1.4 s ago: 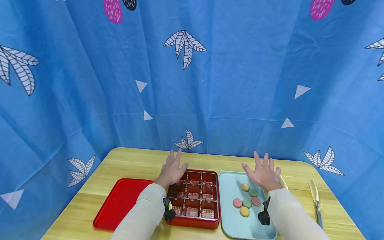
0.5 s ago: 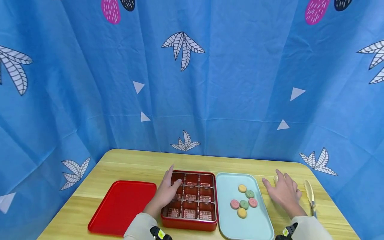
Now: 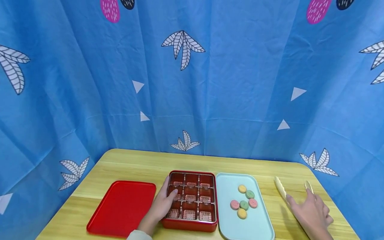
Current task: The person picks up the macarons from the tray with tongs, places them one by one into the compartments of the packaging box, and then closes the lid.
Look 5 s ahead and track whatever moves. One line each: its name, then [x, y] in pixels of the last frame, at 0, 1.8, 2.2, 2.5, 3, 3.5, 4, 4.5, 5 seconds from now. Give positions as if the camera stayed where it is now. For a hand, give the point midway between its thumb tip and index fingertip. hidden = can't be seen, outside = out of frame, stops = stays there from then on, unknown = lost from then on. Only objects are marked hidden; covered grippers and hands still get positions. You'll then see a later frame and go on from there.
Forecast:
metal tongs with cream tips: [294, 195] [297, 201] [296, 197] [294, 194] [290, 193] [289, 194] [286, 193] [278, 190] [265, 189]
left hand: [174, 181] [168, 195] stops
right hand: [296, 190] [299, 215] [300, 212] [299, 209] [299, 207] [298, 210] [299, 209] [296, 211] [287, 211]

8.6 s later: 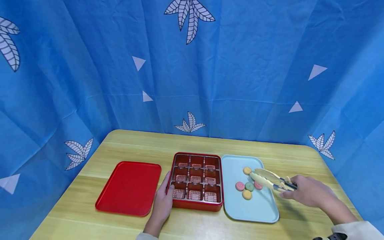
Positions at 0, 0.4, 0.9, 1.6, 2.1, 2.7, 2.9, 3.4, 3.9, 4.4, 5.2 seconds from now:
metal tongs with cream tips: [274, 182] [271, 180] [265, 180] [252, 186] [243, 190] [240, 195] [239, 196] stops
green macaron: [253, 175] [248, 173] [241, 171] [228, 178] [219, 184] [214, 190] [213, 192] [211, 192] [211, 192] [210, 193] [209, 198]
right hand: [284, 192] [282, 191] [276, 192] [265, 198] [257, 202] [254, 206] [252, 207] stops

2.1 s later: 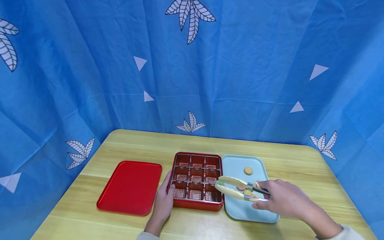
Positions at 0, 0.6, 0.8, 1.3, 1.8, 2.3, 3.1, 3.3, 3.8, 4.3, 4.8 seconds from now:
metal tongs with cream tips: [244, 189] [241, 195] [240, 195] [238, 196] [237, 196] [237, 196] [238, 196] [238, 197] [246, 195] [254, 196] [262, 201]
green macaron: [220, 183] [215, 190] [213, 191] [212, 192] [211, 192] [211, 192] [210, 197] stops
right hand: [257, 202] [254, 206] [252, 207] [251, 207] [249, 207] [249, 206] [250, 207] [249, 208] [258, 207] [268, 209] [276, 213]

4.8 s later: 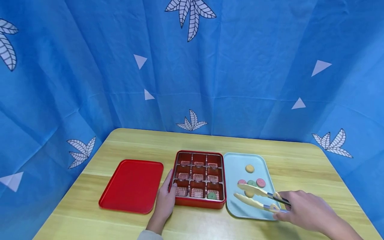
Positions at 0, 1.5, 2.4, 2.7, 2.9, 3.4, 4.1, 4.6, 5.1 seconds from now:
metal tongs with cream tips: [264, 199] [276, 202] [274, 203] [274, 202] [274, 202] [273, 202] [271, 200] [267, 196] [264, 193]
yellow macaron: [249, 193] [249, 193] [249, 192] [249, 192] [249, 192] [248, 192] [246, 189] [241, 184] [237, 182]
right hand: [279, 211] [290, 215] [287, 216] [286, 216] [286, 215] [286, 214] [284, 212] [279, 209] [276, 206]

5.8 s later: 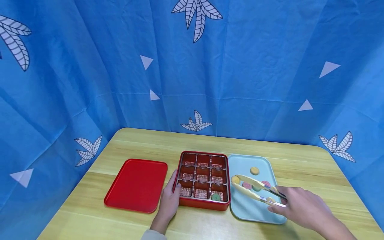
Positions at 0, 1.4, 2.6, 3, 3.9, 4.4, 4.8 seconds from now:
metal tongs with cream tips: [261, 192] [249, 190] [230, 191] [229, 192] [229, 193] [230, 193] [237, 190]
yellow macaron: [235, 180] [223, 180] [204, 184] [203, 187] [203, 195] stops
right hand: [274, 205] [260, 201] [241, 200] [240, 201] [240, 202] [241, 201] [247, 200]

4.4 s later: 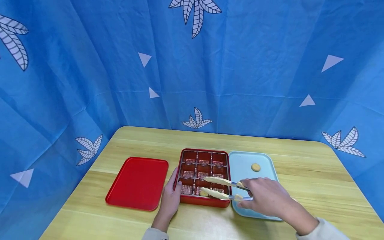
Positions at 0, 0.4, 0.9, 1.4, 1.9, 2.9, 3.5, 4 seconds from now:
metal tongs with cream tips: [231, 191] [237, 188] [248, 187] [255, 187] [263, 190] [271, 190] stops
right hand: [242, 199] [248, 198] [259, 198] [267, 198] [276, 202] [281, 200] [280, 199] [278, 198]

